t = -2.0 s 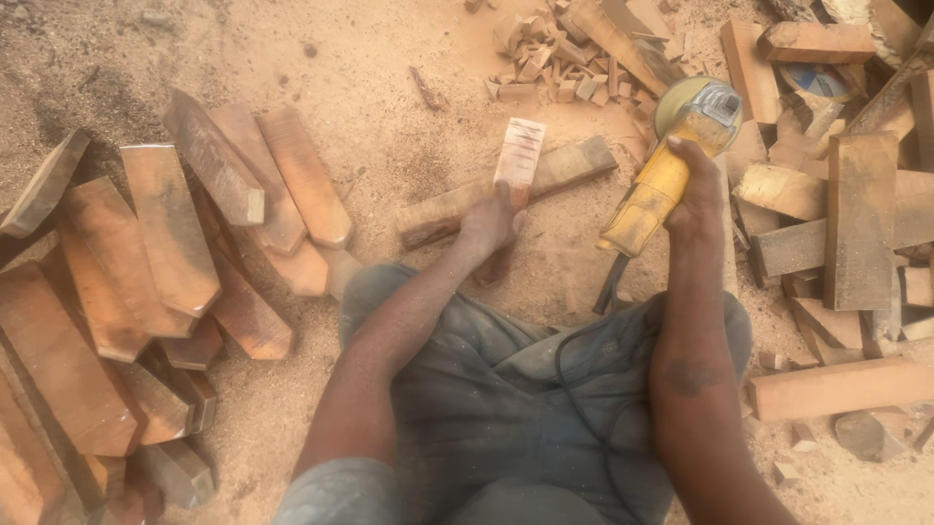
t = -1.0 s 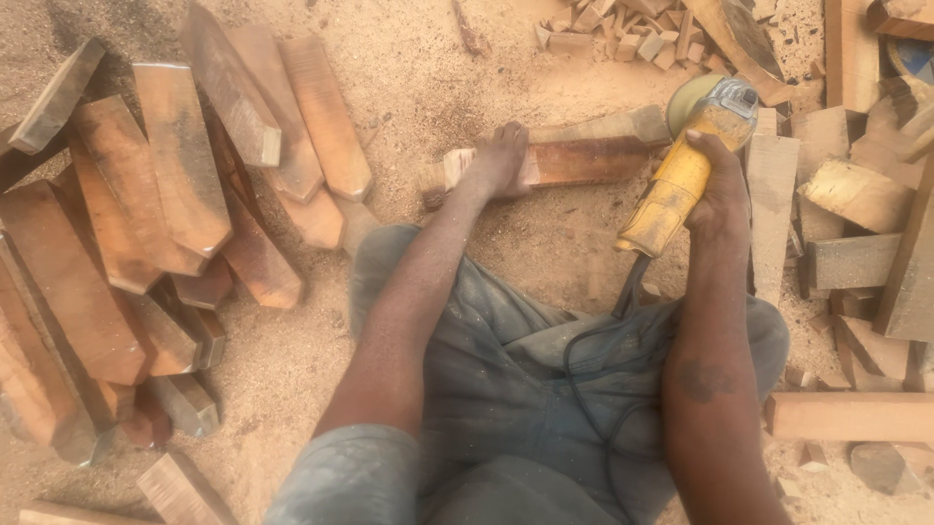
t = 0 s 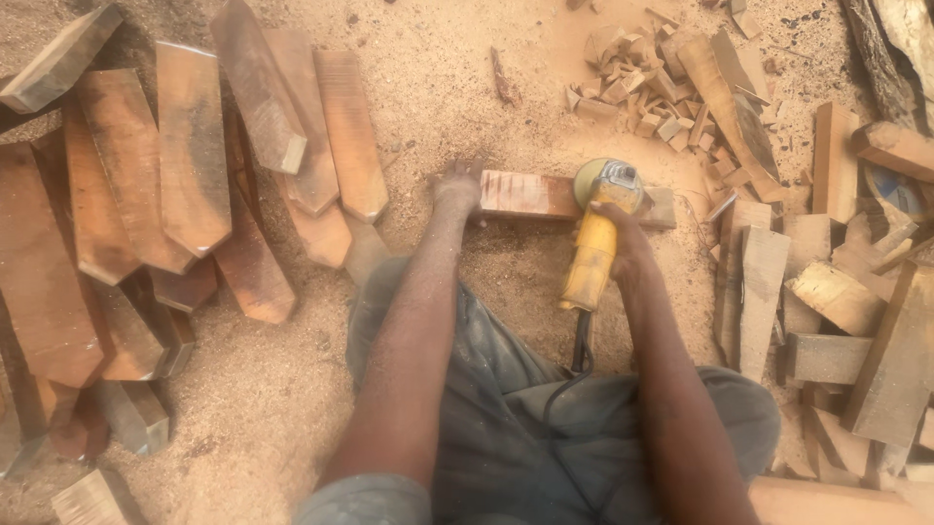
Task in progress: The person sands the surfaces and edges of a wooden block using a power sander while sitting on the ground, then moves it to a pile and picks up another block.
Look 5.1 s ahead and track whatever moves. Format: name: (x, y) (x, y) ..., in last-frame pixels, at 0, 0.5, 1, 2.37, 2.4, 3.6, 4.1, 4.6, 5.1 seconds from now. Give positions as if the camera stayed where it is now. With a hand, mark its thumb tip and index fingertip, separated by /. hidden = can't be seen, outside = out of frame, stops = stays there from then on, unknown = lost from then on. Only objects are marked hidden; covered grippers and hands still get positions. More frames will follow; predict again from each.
yellow angle grinder sander: (598, 236) (628, 231) (573, 256) (697, 231) (707, 229) (698, 247) (610, 239) (649, 233) (733, 237)
pointed reddish wooden block: (540, 195) (538, 193) (544, 194) (560, 195) (563, 194) (576, 197) (561, 194) (565, 186) (583, 189)
left hand: (477, 234)/(476, 161) (479, 231)/(475, 159) (478, 230)/(474, 158) (531, 223)/(515, 162) (537, 222)/(517, 171) (506, 201)/(497, 197) (502, 186)/(497, 194) (509, 184)/(501, 192) (531, 204)/(520, 194)
right hand: (592, 207)/(589, 211) (626, 198)/(621, 204) (561, 230)/(561, 233) (715, 203)/(707, 202) (724, 203)/(716, 200) (703, 216)/(691, 220) (600, 207)/(597, 213) (648, 200)/(639, 206) (750, 206)/(737, 204)

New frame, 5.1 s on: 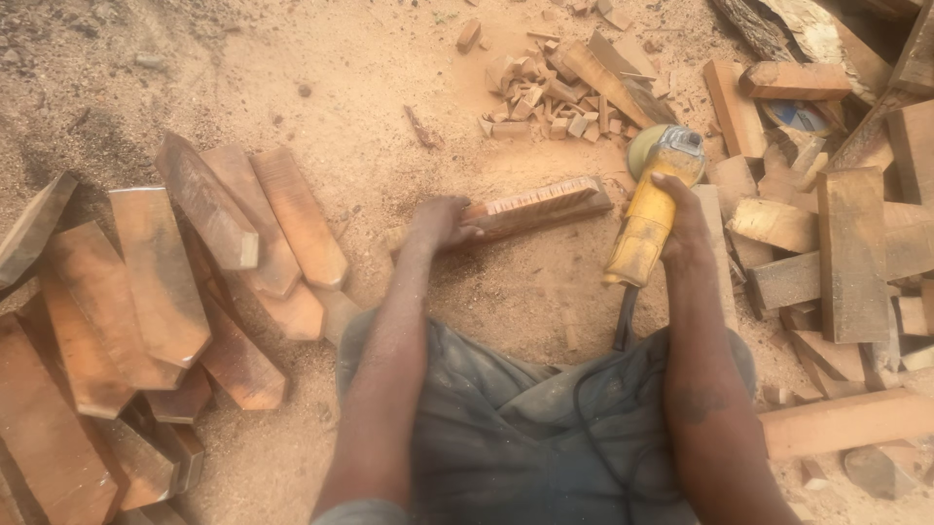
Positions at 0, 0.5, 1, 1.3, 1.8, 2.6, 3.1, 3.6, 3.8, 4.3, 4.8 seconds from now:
yellow angle grinder sander: (652, 207) (700, 191) (709, 190) (692, 193) (614, 221) (597, 218) (630, 214) (594, 226) (570, 233) (571, 225) (538, 241)
pointed reddish wooden block: (514, 206) (505, 213) (516, 232) (514, 226) (509, 208) (500, 208) (505, 218) (499, 214) (493, 219) stops
left hand: (472, 233)/(459, 228) (503, 234)/(485, 192) (477, 271)/(500, 206) (475, 236)/(503, 190) (465, 231)/(459, 222) (458, 231)/(459, 223) (463, 239)/(457, 236) (470, 268)/(458, 205) (466, 271)/(457, 212) (456, 266)/(448, 219) (455, 266)/(448, 220)
right hand: (653, 176)/(647, 176) (712, 160)/(694, 159) (725, 160)/(702, 158) (701, 165)/(687, 163) (608, 192)/(601, 194) (588, 191)/(586, 193) (635, 182)/(626, 185) (583, 202)/(582, 207) (551, 209)/(552, 214) (556, 201)/(558, 207) (519, 225)/(523, 229)

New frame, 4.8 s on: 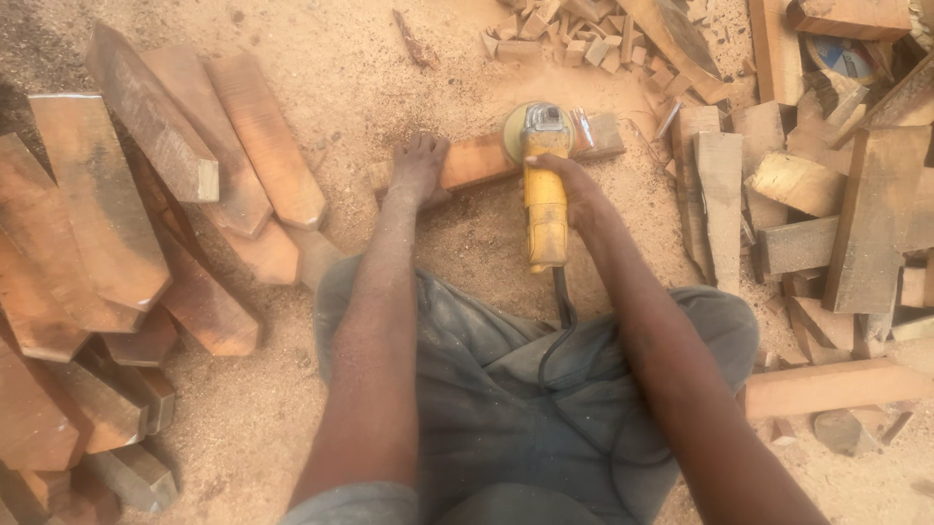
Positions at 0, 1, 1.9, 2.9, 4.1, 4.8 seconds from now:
yellow angle grinder sander: (544, 184) (575, 192) (561, 191) (576, 177) (691, 177) (684, 178)
pointed reddish wooden block: (496, 156) (493, 155) (492, 152) (493, 151) (515, 152) (504, 161)
left hand: (449, 201)/(445, 148) (445, 196)/(446, 144) (444, 197)/(442, 142) (444, 195)/(438, 147) (496, 188)/(484, 150) (506, 195)/(504, 140)
right hand: (527, 164)/(529, 168) (565, 167)/(568, 171) (544, 172)/(548, 173) (569, 144)/(567, 153) (716, 146)/(698, 143) (709, 142)/(685, 135)

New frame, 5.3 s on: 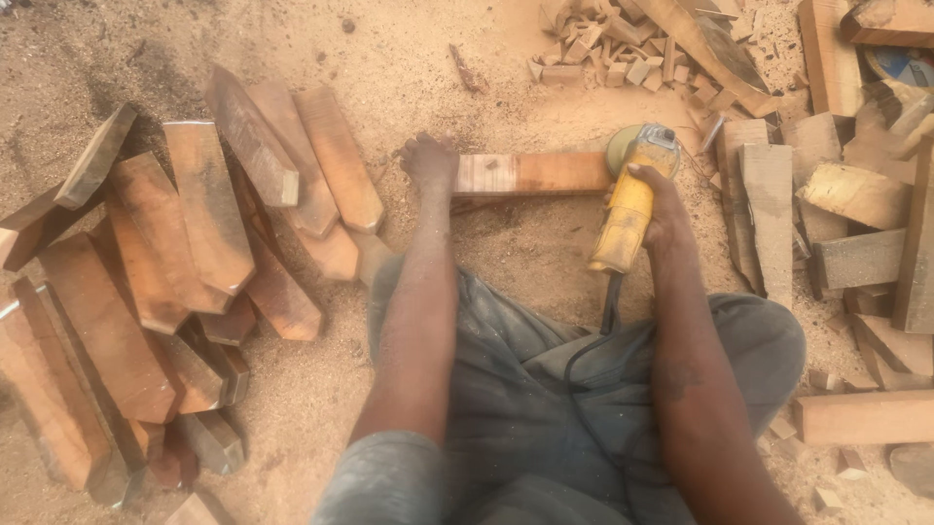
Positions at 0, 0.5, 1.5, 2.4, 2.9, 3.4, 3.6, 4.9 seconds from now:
yellow angle grinder sander: (632, 198) (539, 203) (537, 230) (537, 226) (572, 208) (507, 214) (495, 213) (681, 209)
pointed reddish wooden block: (528, 174) (522, 171) (522, 176) (522, 180) (516, 176) (513, 180) (505, 178) (519, 184)
left hand: (460, 135)/(439, 143) (443, 151)/(445, 171) (444, 152)/(443, 170) (445, 157)/(444, 175) (445, 153)/(442, 174) (436, 157)/(436, 175) (434, 156)/(430, 176) (511, 201)/(530, 172)
right hand: (630, 165)/(627, 168) (521, 181)/(524, 188) (519, 209)/(522, 215) (521, 206)/(527, 212) (555, 179)/(560, 183) (489, 190)/(495, 196) (481, 189)/(486, 196) (680, 181)/(674, 182)

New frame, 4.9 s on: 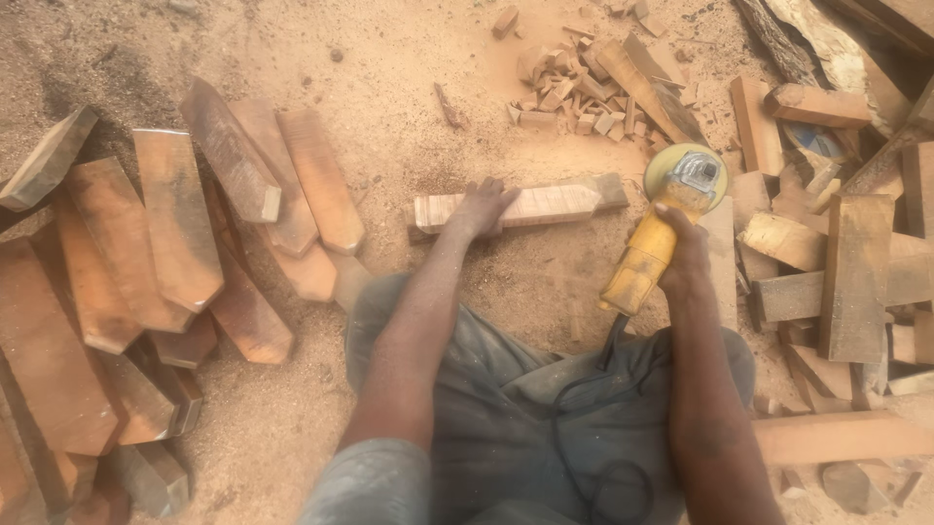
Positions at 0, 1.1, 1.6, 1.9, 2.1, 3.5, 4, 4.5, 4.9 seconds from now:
yellow angle grinder sander: (660, 232) (626, 230) (562, 231) (506, 235) (543, 228) hidden hidden (679, 299) (699, 301)
pointed reddish wooden block: (508, 207) (496, 198) (470, 197) (474, 190) (480, 191) outside outside stops
pointed wooden block with white-marked end: (178, 219) (178, 219) (178, 219) (178, 219) (178, 219) (178, 219) (178, 219) (186, 207) (213, 186)
left hand: (498, 224)/(516, 197) (498, 194)/(473, 163) (421, 172)/(396, 182) (418, 171)/(397, 181) (416, 171)/(398, 181) (168, 390)/(49, 421) (116, 329)/(55, 348) (226, 242)/(209, 252) (227, 233)/(215, 239)
right hand: (659, 206)/(652, 207) (620, 205)/(621, 206) (550, 207)/(552, 214) (491, 212)/(493, 216) (529, 204)/(531, 211) unknown

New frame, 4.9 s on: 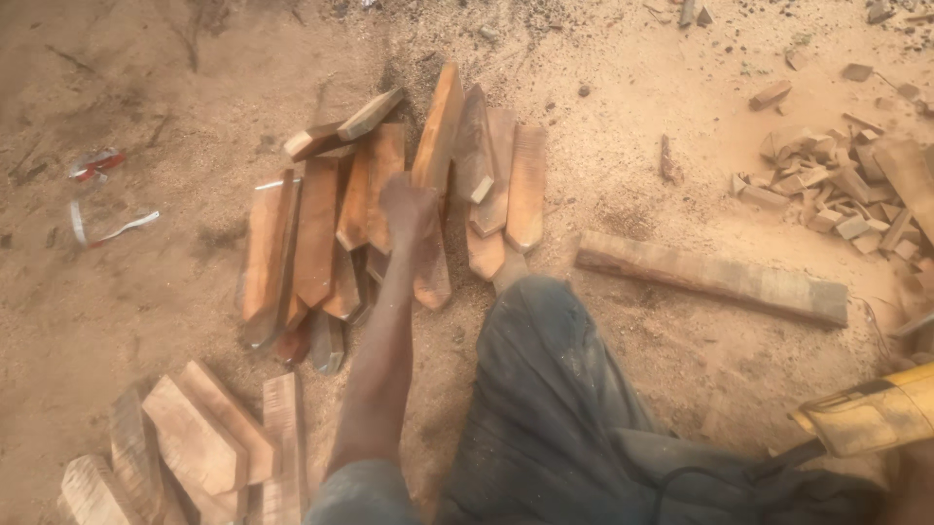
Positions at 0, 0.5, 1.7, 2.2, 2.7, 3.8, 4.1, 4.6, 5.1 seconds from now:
yellow angle grinder sander: (876, 413) (905, 316) (800, 277) (755, 269) (654, 249) (816, 281) (862, 300) (913, 288) (792, 273)
pointed wooden block with white-marked end: (435, 146) (741, 204) (691, 222) (694, 224) (708, 222) (698, 224) (704, 216) (711, 221) (689, 215)
left hand: (429, 187)/(420, 189) (658, 207)/(665, 198) (614, 229)/(630, 214) (616, 228)/(634, 208) (616, 232)/(638, 211) (613, 229)/(626, 212) (617, 226)/(628, 206) (635, 217)/(643, 215) (626, 257)/(618, 195)
right hand: (916, 288)/(893, 274) outside/(907, 287) (804, 239)/(806, 248) (748, 231)/(756, 240) (641, 220)/(646, 232) (823, 239)/(817, 254) (888, 257)/(882, 265) outside/(930, 257) (786, 240)/(790, 244)

